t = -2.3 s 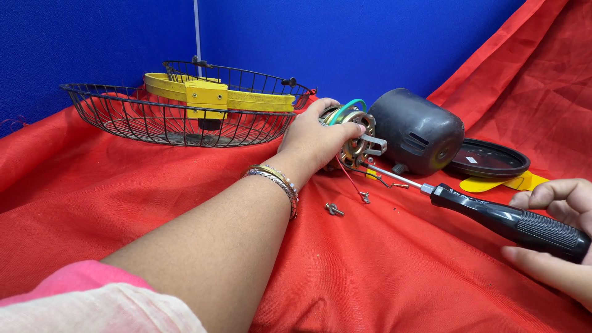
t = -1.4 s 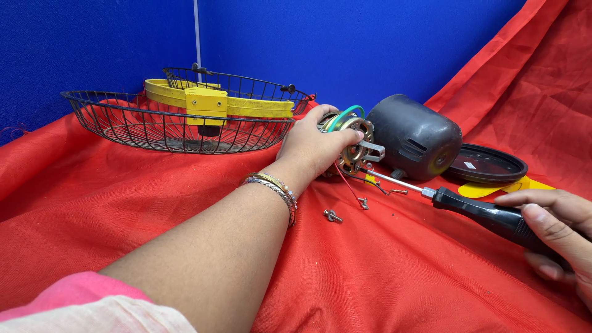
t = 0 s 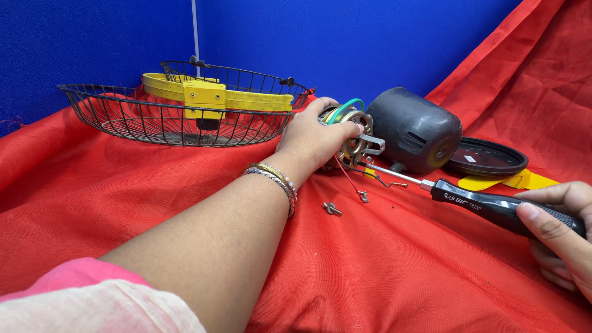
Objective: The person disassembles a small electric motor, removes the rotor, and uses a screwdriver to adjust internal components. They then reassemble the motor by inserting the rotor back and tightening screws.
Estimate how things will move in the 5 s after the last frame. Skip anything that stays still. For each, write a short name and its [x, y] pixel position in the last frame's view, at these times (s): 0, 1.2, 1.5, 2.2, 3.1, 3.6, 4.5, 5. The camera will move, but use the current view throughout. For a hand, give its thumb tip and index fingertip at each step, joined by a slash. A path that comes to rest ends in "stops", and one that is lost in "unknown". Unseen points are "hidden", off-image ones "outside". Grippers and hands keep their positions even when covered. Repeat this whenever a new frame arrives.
right hand: [531, 212]/[528, 211] [525, 210]/[517, 228] [511, 238]/[519, 207] [533, 204]/[515, 209] [527, 206]/[519, 196] [515, 224]/[537, 207] [542, 205]/[528, 204] [537, 222]/[546, 198]

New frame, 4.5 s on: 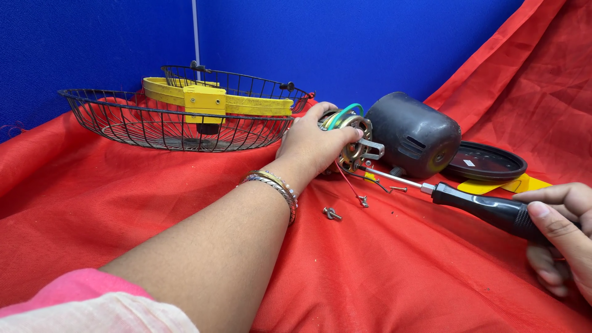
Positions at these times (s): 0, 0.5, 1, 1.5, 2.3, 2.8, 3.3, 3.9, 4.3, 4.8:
right hand: [541, 208]/[528, 207] [536, 225]/[545, 201] [537, 208]/[510, 209] [500, 238]/[520, 208] [512, 220]/[518, 207] [515, 223]/[504, 217] [522, 223]/[521, 201] [526, 211]/[519, 230] [518, 222]/[520, 207] [521, 213]/[514, 211]

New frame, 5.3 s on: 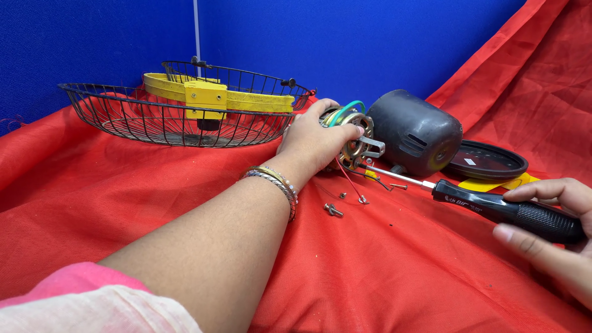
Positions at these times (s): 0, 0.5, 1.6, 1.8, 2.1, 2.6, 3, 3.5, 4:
right hand: [513, 223]/[519, 206] [518, 214]/[511, 217] [529, 200]/[516, 212] [534, 199]/[523, 198] [526, 214]/[524, 193] [537, 213]/[531, 209] [540, 203]/[531, 228] [520, 232]/[532, 198] [522, 219]/[516, 230]

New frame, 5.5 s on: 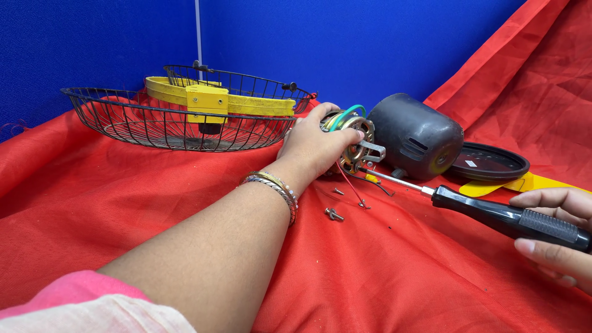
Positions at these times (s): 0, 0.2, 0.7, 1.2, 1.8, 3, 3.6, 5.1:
black-handled screwdriver: [479, 210] [476, 210] [474, 213] [470, 215] [477, 212] hidden [454, 114] [449, 162]
right hand: [522, 240]/[523, 207] [526, 218]/[519, 212] [515, 250]/[525, 216] [532, 216]/[519, 244] [516, 248]/[516, 209] unknown

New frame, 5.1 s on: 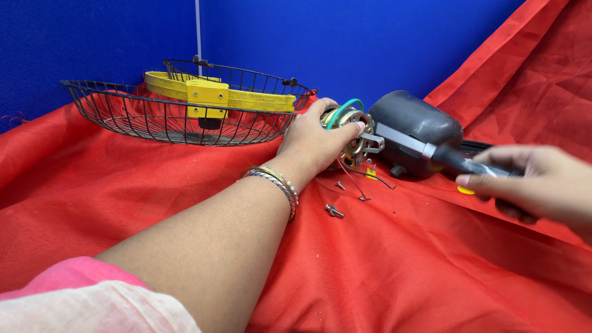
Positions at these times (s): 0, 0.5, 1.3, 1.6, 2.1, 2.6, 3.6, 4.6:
black-handled screwdriver: [449, 159] [445, 208] [445, 208] [445, 208] [445, 208] [445, 208] [461, 180] [471, 170]
right hand: [466, 183]/[476, 180] [506, 203]/[501, 151] [476, 212]/[480, 172] [473, 213]/[478, 173] [468, 213]/[476, 173] [460, 219]/[472, 177] [486, 202]/[481, 177] [487, 200]/[482, 160]

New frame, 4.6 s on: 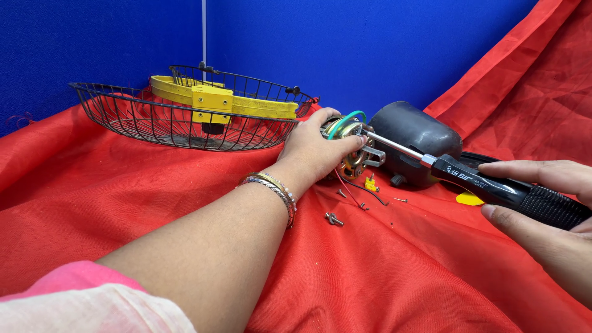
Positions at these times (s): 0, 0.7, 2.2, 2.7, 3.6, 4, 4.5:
black-handled screwdriver: [474, 181] [474, 212] [425, 201] stops
right hand: [489, 212]/[485, 172] [495, 233]/[488, 202] [430, 208]/[403, 201] [428, 208]/[402, 201] [428, 209]/[402, 201] [421, 181]/[397, 170] [385, 183]/[382, 176]

